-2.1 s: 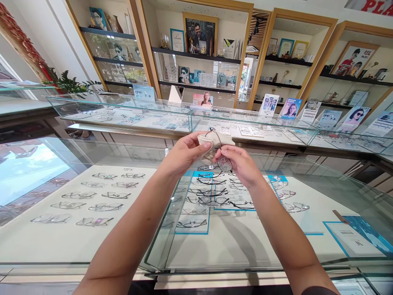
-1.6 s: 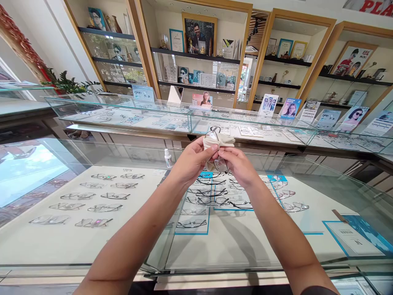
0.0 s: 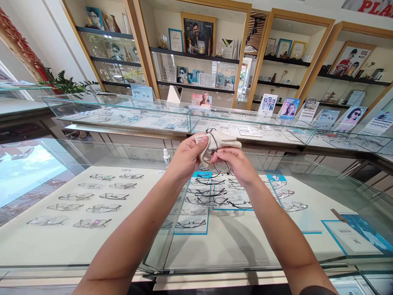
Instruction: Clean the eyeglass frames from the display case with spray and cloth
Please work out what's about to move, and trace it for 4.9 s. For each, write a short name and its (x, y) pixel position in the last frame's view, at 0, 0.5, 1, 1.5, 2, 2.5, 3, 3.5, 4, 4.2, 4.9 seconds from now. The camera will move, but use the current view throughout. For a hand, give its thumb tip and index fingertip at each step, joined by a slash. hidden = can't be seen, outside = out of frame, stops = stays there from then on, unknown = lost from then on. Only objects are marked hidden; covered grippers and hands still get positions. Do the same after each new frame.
beige cleaning cloth: (217, 143) (217, 141) (215, 146) (215, 146) (213, 149) (210, 157) (216, 166) (219, 164) (218, 166) (217, 165) (222, 165)
black thin-rimmed eyeglasses: (217, 150) (218, 147) (217, 148) (219, 151) (217, 153) (228, 141) (227, 140) (226, 140) (225, 140) stops
left hand: (212, 137)/(214, 141) (220, 147)/(214, 148) (219, 144)/(213, 152) (213, 145)/(214, 151) (211, 137)/(212, 154) (211, 136)/(215, 142) (219, 143)/(219, 157) (221, 145)/(222, 160) (220, 145)/(222, 162) (221, 146)/(223, 163) (231, 158)/(226, 164)
right hand: (215, 153)/(212, 163) (218, 151)/(214, 161) (215, 154)/(213, 163) (218, 154)/(216, 164) (213, 157)/(212, 167) (229, 141)/(224, 146) (229, 141)/(224, 143) (226, 142)/(221, 145) (225, 143)/(219, 147) stops

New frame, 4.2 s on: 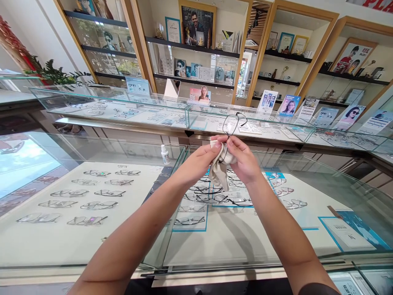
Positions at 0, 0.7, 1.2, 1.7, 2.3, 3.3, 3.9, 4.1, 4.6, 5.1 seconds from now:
beige cleaning cloth: (220, 163) (225, 163) (224, 162) (227, 162) (225, 162) (224, 162) (217, 156) (207, 151) (174, 176) (177, 176)
black thin-rimmed eyeglasses: (228, 137) (225, 137) (226, 136) (229, 135) (227, 137) (228, 137) (246, 131) (243, 132) (237, 138) (237, 139)
left hand: (224, 143)/(225, 160) (235, 156)/(228, 161) (235, 153)/(227, 160) (231, 148)/(226, 157) (226, 145)/(223, 159) (225, 144)/(221, 159) (217, 133)/(217, 137) (210, 132)/(207, 141) (184, 167)/(177, 164) (186, 170)/(177, 166)
right hand: (226, 140)/(219, 142) (226, 139)/(220, 141) (228, 138)/(220, 140) (229, 138)/(221, 138) (226, 141)/(214, 142) (228, 139)/(218, 139) (248, 128)/(240, 130) (245, 131)/(238, 136) (239, 137)/(234, 148) (239, 137)/(234, 147)

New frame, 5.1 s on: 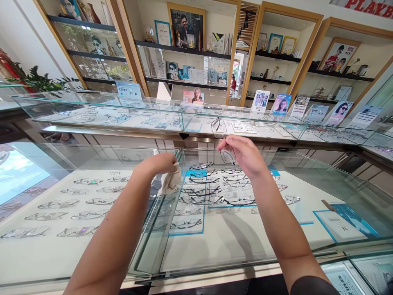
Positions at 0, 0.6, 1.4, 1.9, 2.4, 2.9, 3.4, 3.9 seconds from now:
beige cleaning cloth: (170, 180) (219, 166) (217, 158) (184, 171) (172, 179) (150, 192) stops
black thin-rimmed eyeglasses: (224, 140) (224, 135) (225, 134) (228, 134) (221, 145) (220, 148) (219, 149) (196, 126)
left hand: (179, 174)/(169, 170) (218, 147)/(219, 156) (220, 150)/(222, 153) (191, 149)/(184, 156) unknown
right hand: (226, 139)/(221, 148) (221, 136)/(214, 137) (224, 135)/(218, 137) (233, 131)/(226, 134) (224, 144)/(222, 155) (226, 148)/(226, 160) (225, 148)/(223, 158) (215, 145)/(228, 125)

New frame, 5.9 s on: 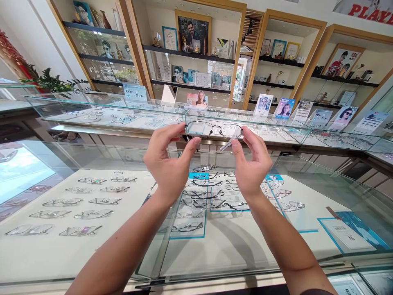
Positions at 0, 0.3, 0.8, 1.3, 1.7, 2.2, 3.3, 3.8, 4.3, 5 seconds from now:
black thin-rimmed eyeglasses: (215, 129) (214, 130) (213, 130) (217, 130) (214, 130) (214, 130) (217, 130) (215, 130) (214, 131) (205, 129)
right hand: (236, 142)/(241, 126) (235, 142)/(239, 127) (235, 143)/(240, 129) (239, 142)/(244, 127) (235, 141)/(238, 129) (233, 141)/(237, 129) (237, 141)/(240, 130) (236, 141)/(239, 129) (233, 141)/(236, 127) (225, 151)/(231, 124)

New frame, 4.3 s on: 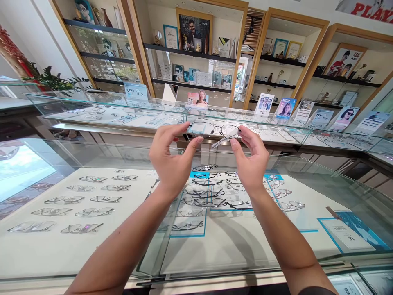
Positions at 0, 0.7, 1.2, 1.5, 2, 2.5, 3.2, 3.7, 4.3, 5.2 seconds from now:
black thin-rimmed eyeglasses: (216, 129) (207, 128) (202, 127) (206, 128) (207, 129) (207, 131) (213, 142) (215, 143) (220, 148) (249, 173)
left hand: (201, 136)/(191, 125) (201, 136)/(183, 123) (200, 135)/(176, 120) (203, 138)/(179, 121) (204, 138)/(182, 120) (203, 138)/(184, 122) (218, 150)/(209, 132) (220, 153)/(211, 131) (217, 150)/(203, 125) (254, 176)/(245, 178)
right hand: (235, 141)/(238, 127) (227, 150)/(233, 123) (236, 146)/(240, 125) (238, 138)/(234, 130) (233, 139)/(226, 132) (233, 139)/(226, 135) (225, 147)/(221, 148) (224, 149)/(222, 153) (223, 149)/(222, 151) (257, 182)/(249, 177)

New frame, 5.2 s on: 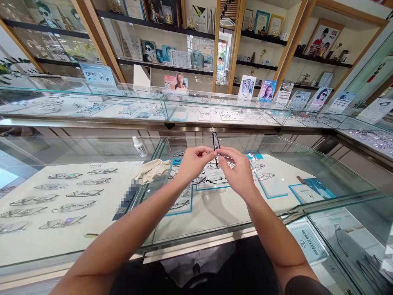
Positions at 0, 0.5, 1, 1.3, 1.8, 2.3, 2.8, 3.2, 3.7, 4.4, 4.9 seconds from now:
black thin-rimmed eyeglasses: (216, 149) (223, 164) (222, 169) hidden hidden hidden hidden hidden hidden hidden hidden
thin silver eyeglasses: hidden hidden hidden hidden (222, 157) (192, 147) (193, 162) (184, 171) (187, 161) (189, 155) (192, 152)
left hand: (220, 151)/(215, 155) (222, 166)/(222, 167) (221, 171)/(220, 173) (221, 164)/(220, 164) (221, 158)/(219, 160) (188, 155)/(188, 156) (190, 167)/(190, 170) (181, 178)/(181, 180) (183, 167)/(183, 171) (185, 160)/(187, 162) (186, 160)/(187, 162)
right hand: (222, 156)/(216, 152) (248, 140)/(257, 154) (244, 142)/(253, 155) (242, 144)/(251, 155) (251, 139)/(256, 153) (240, 146)/(248, 159) (231, 151)/(242, 162) (188, 181)/(188, 183) (188, 169)/(189, 173) (196, 160)/(195, 164) (207, 152)/(208, 145)

